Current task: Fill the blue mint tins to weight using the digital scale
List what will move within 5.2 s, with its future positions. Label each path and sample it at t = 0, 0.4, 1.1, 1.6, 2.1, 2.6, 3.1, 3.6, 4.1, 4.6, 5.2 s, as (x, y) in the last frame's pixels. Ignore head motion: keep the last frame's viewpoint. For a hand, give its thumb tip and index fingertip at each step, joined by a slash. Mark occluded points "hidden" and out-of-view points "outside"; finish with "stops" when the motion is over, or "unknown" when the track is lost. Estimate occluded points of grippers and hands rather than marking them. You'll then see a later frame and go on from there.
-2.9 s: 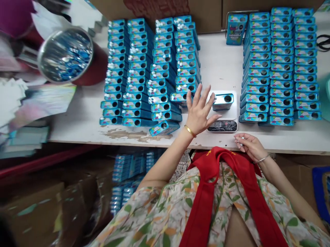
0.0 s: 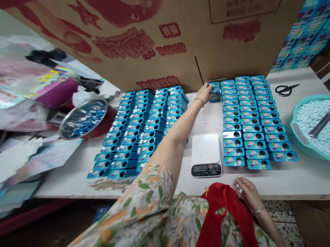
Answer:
blue mint tin: hidden (172, 146) (203, 147) (202, 147) (202, 147) (202, 147) (202, 147) (202, 147) (202, 147) (202, 147) (206, 147)
left hand: (213, 94)/(214, 87) (180, 137)/(177, 132) (204, 146)/(206, 143) (186, 164)/(186, 159) (188, 178)/(188, 173) (188, 178)/(188, 173) (187, 178)/(188, 174) (186, 176)/(183, 166) (195, 153)/(194, 147) (197, 152)/(199, 149) (213, 168)/(212, 148)
right hand: (237, 177)/(235, 184) (237, 177)/(237, 181) (224, 195)/(227, 190) (216, 183)/(220, 177) (210, 147)/(211, 144) (208, 144)/(208, 144) (200, 146)/(202, 146) (223, 189)/(226, 186) (230, 185)/(231, 184) (227, 187)/(229, 189) (219, 181)/(217, 182)

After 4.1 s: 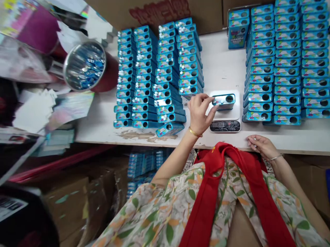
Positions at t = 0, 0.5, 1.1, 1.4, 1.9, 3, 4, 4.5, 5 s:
blue mint tin: (223, 102) (223, 102) (228, 102) (228, 71) (240, 39) stops
blue mint tin: (190, 91) (190, 91) (190, 91) (190, 91) hidden (228, 103) (225, 100) stops
left hand: (217, 106)/(214, 101) (220, 104)/(220, 103) (235, 122)/(236, 101) (227, 75)/(231, 62) (234, 49)/(238, 33) (232, 102)/(232, 98) (204, 123)/(205, 123) stops
right hand: (248, 139)/(247, 140) (246, 141)/(244, 144) (240, 135)/(235, 137) (244, 139)/(239, 141) (245, 139)/(241, 140) (246, 144)/(244, 143) (233, 96)/(235, 96) (232, 99)/(228, 92) (248, 91)/(243, 89)

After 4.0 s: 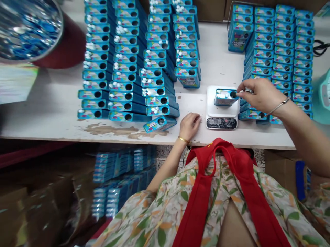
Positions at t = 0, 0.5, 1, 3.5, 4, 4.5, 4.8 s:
left hand: (200, 119)/(200, 118) (201, 118)/(200, 119) (200, 118)/(200, 118) (220, 110)/(217, 90) (239, 110)/(235, 89) (206, 118)/(202, 107) (204, 121)/(202, 113)
right hand: (236, 93)/(237, 93) (234, 96)/(230, 88) (252, 90)/(248, 87) unknown

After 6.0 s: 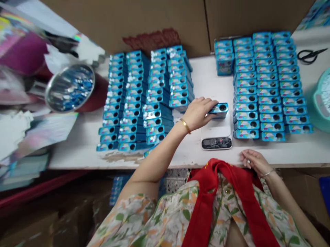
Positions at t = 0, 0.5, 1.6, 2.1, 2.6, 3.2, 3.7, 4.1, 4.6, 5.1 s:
blue mint tin: (218, 110) (227, 68) (221, 69) stops
blue mint tin: (179, 104) (179, 104) (216, 119) (213, 119) (213, 119) (221, 125) (212, 125) (215, 117) (225, 73) (225, 73)
left hand: (217, 112)/(218, 102) (221, 74)/(222, 63) (219, 120)/(218, 111) (197, 149)/(194, 139) (198, 149)/(193, 140) (216, 129)/(220, 122) (209, 131)/(213, 125) (217, 125)/(212, 112) (193, 135)/(193, 130) (195, 142)/(195, 139)
right hand: (242, 151)/(242, 155) (244, 151)/(241, 156) (243, 157)/(241, 155) (226, 129)/(228, 125) (215, 121)/(221, 120) (228, 127)/(225, 128) (223, 127)/(219, 128) (230, 136)/(225, 137) (232, 144)/(226, 143) (222, 131)/(224, 133)

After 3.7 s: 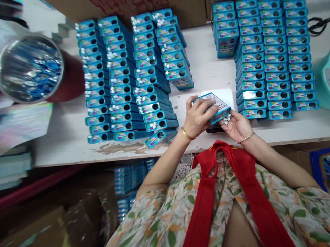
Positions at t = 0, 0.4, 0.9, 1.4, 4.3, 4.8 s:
blue mint tin: (216, 108) (218, 100) (228, 48) stops
left hand: (214, 114)/(218, 107) (222, 108)/(215, 94) (196, 119)/(195, 115) (198, 128)/(197, 125) (200, 132)/(198, 127) (200, 136)/(196, 131)
right hand: (228, 109)/(225, 110) (236, 118)/(230, 119) (238, 126)/(232, 126) (231, 111)/(233, 114) unknown

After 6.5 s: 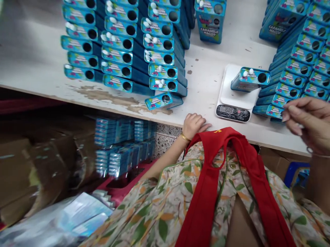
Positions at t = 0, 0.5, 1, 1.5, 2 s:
left hand: (211, 125)/(204, 123) (221, 117)/(215, 117) (247, 93)/(245, 71) (257, 92)/(262, 75) (239, 90)/(237, 73)
right hand: (281, 115)/(281, 116) (254, 132)/(251, 129) (270, 61)/(272, 60) (281, 57)/(280, 54) (258, 75)/(255, 65)

